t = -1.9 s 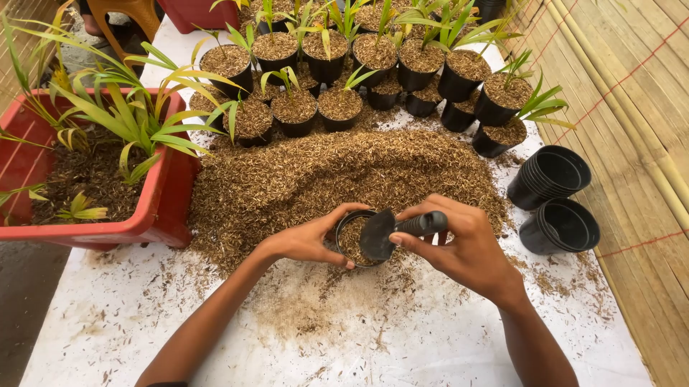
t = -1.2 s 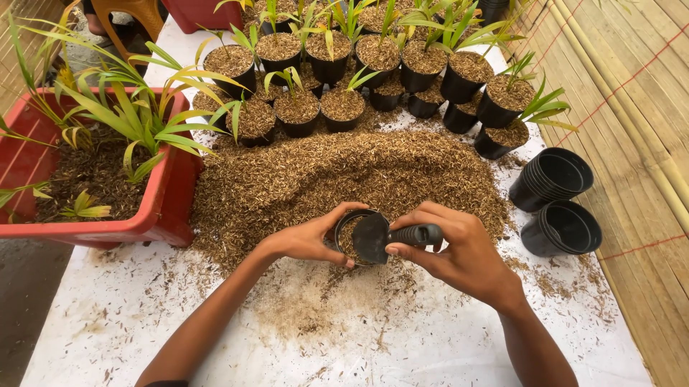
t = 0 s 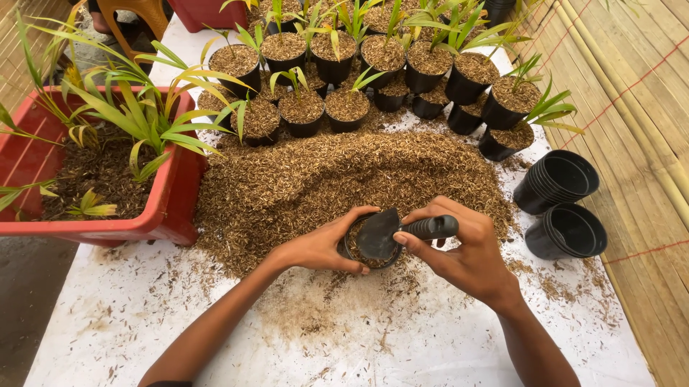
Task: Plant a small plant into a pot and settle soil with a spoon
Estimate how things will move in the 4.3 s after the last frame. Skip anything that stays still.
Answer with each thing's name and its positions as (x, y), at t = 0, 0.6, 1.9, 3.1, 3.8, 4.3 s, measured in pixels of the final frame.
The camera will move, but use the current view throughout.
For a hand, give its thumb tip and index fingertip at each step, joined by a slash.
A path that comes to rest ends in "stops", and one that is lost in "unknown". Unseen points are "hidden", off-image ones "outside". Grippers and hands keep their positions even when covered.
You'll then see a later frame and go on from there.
left hand: (364, 281)/(379, 214) (360, 277)/(375, 210) (375, 270)/(376, 208) stops
right hand: (399, 237)/(402, 225) (392, 236)/(395, 224) (400, 237)/(404, 225) (400, 230)/(405, 219) (400, 234)/(407, 220) (408, 231)/(415, 216)

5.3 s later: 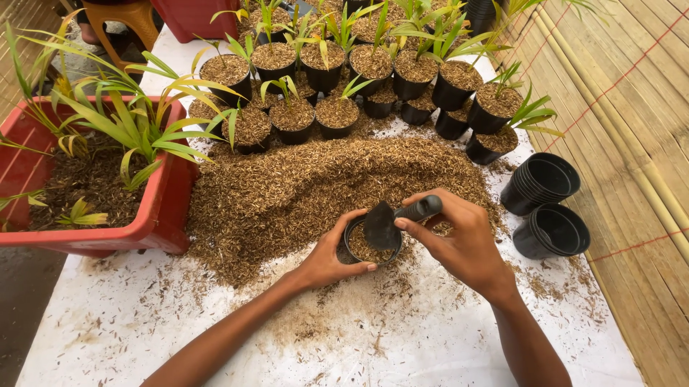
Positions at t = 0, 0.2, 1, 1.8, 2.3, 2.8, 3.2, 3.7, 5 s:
small black garden trowel: (398, 217) (405, 211) (418, 202) (414, 207) (402, 210) (409, 216) stops
right hand: (403, 224)/(404, 205) (410, 216)/(416, 190) (417, 205)/(424, 180) (418, 209)/(422, 192) (408, 218)/(413, 199) (410, 221)/(413, 203) (412, 219)/(414, 203) (408, 222)/(409, 202) (411, 223)/(415, 200)

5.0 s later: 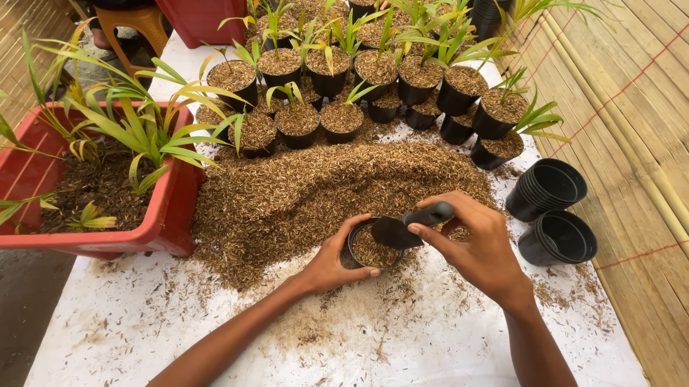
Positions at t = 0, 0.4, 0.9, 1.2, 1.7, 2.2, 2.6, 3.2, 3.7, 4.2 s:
right hand: (414, 228)/(418, 205) (415, 227)/(418, 206) (415, 222)/(421, 206) (416, 223)/(422, 208) (410, 231)/(420, 215) (423, 219)/(432, 202) (421, 220)/(426, 206) (416, 223)/(416, 217) (413, 227)/(414, 211) (425, 219)/(427, 203)

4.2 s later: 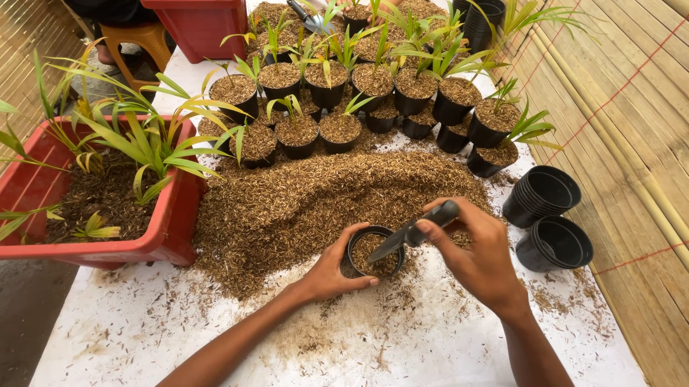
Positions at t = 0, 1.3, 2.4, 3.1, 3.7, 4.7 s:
small black garden trowel: (411, 230) (414, 230) (412, 241) (414, 248) (417, 245) (419, 240)
right hand: (422, 225)/(424, 211) (415, 230)/(419, 213) (408, 243)/(420, 238) (409, 249)/(418, 242) (408, 247)/(421, 247) (410, 242)/(419, 234)

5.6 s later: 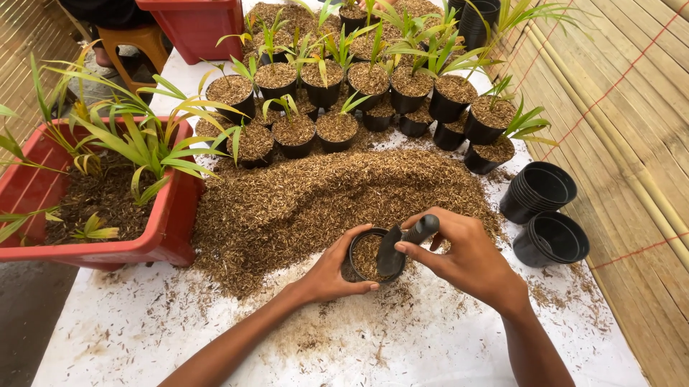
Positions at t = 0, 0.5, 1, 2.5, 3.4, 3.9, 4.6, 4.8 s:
left hand: (376, 290)/(370, 227) (374, 290)/(370, 227) (374, 290)/(369, 228) (374, 290)/(368, 228) (372, 286)/(365, 226) (371, 280)/(363, 225) stops
right hand: (401, 247)/(401, 229) (410, 236)/(412, 217) (410, 234)/(412, 211) (410, 233)/(414, 218) (411, 234)/(413, 220) (400, 241)/(402, 226) (410, 228)/(414, 213) (400, 242)/(402, 225)

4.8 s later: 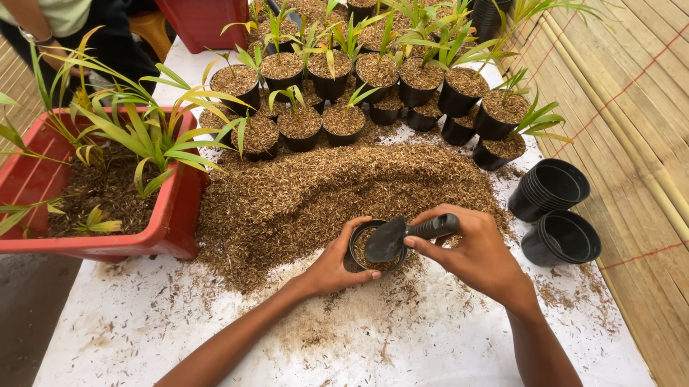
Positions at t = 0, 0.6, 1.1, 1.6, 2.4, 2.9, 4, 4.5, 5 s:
small black garden trowel: (407, 233) (405, 231) (405, 239) (410, 231) (416, 232) (417, 237) (418, 248) (402, 248) (418, 238)
left hand: (375, 279)/(369, 224) (372, 278)/(365, 222) (374, 278)/(366, 222) (377, 279)/(368, 223) (377, 277)/(370, 220) (378, 277)/(370, 219) (377, 291)/(379, 228) stops
right hand: (410, 242)/(412, 224) (412, 241)/(410, 226) (409, 248)/(409, 234) (411, 239)/(413, 227) (414, 238)/(420, 230) (410, 238)/(415, 233) (413, 241)/(420, 237) (399, 251)/(404, 242) (415, 237)/(421, 229)

